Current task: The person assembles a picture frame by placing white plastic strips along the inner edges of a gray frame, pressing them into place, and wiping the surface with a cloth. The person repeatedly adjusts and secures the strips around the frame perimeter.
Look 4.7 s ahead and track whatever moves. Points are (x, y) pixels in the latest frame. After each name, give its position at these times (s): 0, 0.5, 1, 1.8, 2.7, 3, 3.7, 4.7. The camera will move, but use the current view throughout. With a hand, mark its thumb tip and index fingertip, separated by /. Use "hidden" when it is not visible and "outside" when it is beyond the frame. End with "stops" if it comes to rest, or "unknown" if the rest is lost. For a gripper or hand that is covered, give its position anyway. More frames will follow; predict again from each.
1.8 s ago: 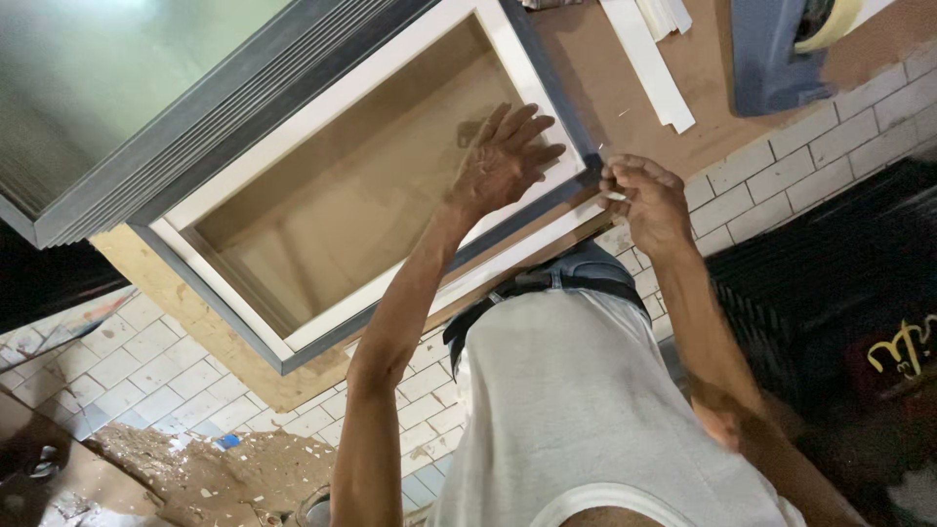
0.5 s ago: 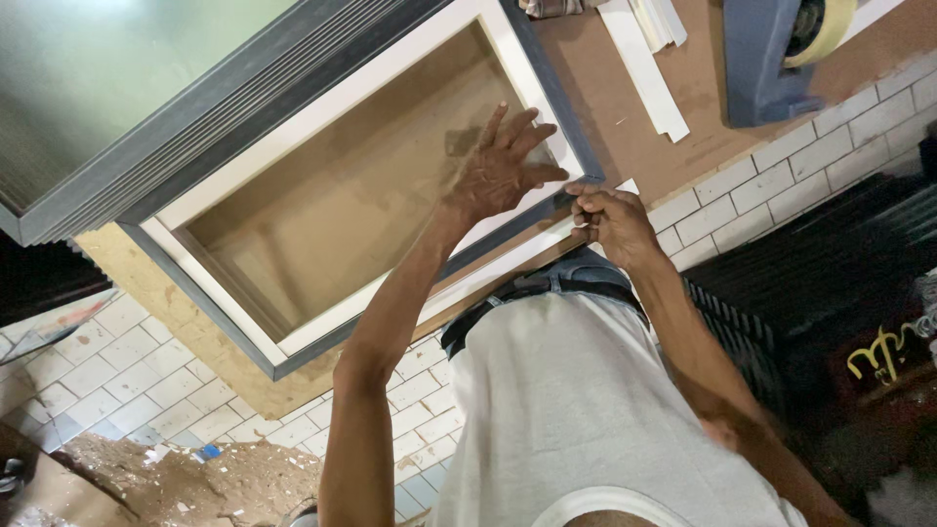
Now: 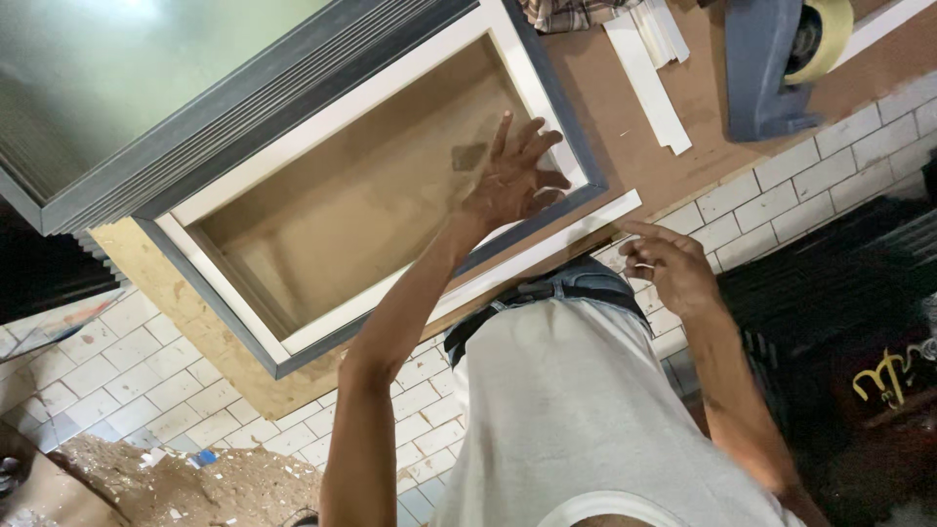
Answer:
piece of clear tape: hidden hidden hidden (786, 123) (612, 145) (559, 143) (485, 36) (481, 34)
left hand: (563, 194)/(564, 189) (560, 189)/(560, 183) (564, 193)/(557, 181) (574, 187)/(560, 136) (601, 183)/(589, 147) (561, 169)/(556, 159) (484, 89)/(465, 49) (490, 97)/(472, 45)
right hand: (640, 246)/(624, 228) (649, 236)/(639, 225) (834, 141)/(824, 132) (781, 123)/(786, 108) (692, 139)/(640, 138) (606, 156)/(573, 138) (511, 78)/(502, 26) (491, 50)/(493, 2)

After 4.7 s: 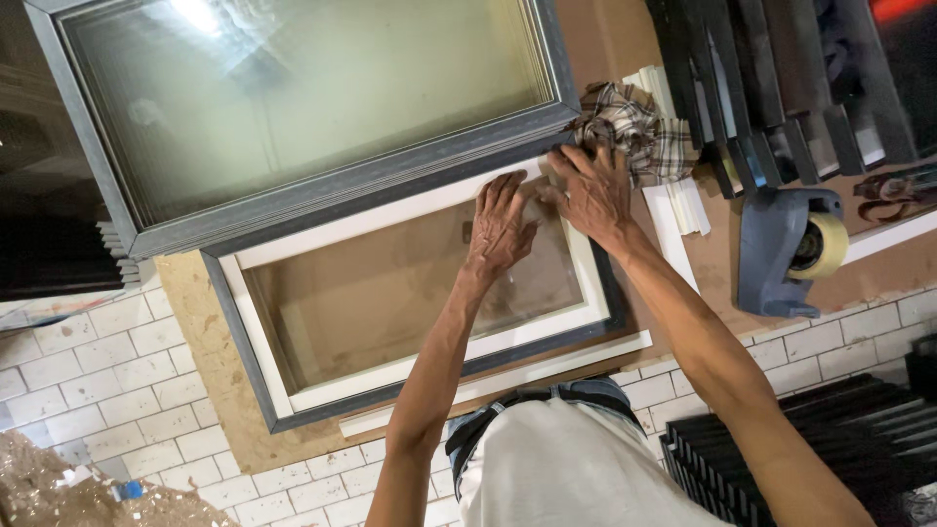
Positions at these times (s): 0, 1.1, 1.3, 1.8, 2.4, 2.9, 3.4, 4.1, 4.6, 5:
left hand: (533, 224)/(530, 183) (539, 154)/(540, 149) (537, 159)/(540, 149) (530, 171)/(532, 143) (569, 219)/(556, 183) (572, 218)/(558, 178) (573, 222)/(558, 182) (562, 215)/(550, 178) (585, 267)/(585, 233) (584, 359)/(594, 346)
right hand: (544, 189)/(554, 155) (541, 209)/(563, 164) (547, 212)/(555, 169) (555, 192)/(550, 164) (572, 189)/(551, 163) (566, 178)/(544, 160) (527, 149)/(558, 120) (548, 161)/(584, 125) (830, 303)/(818, 292) (786, 287)/(780, 280)

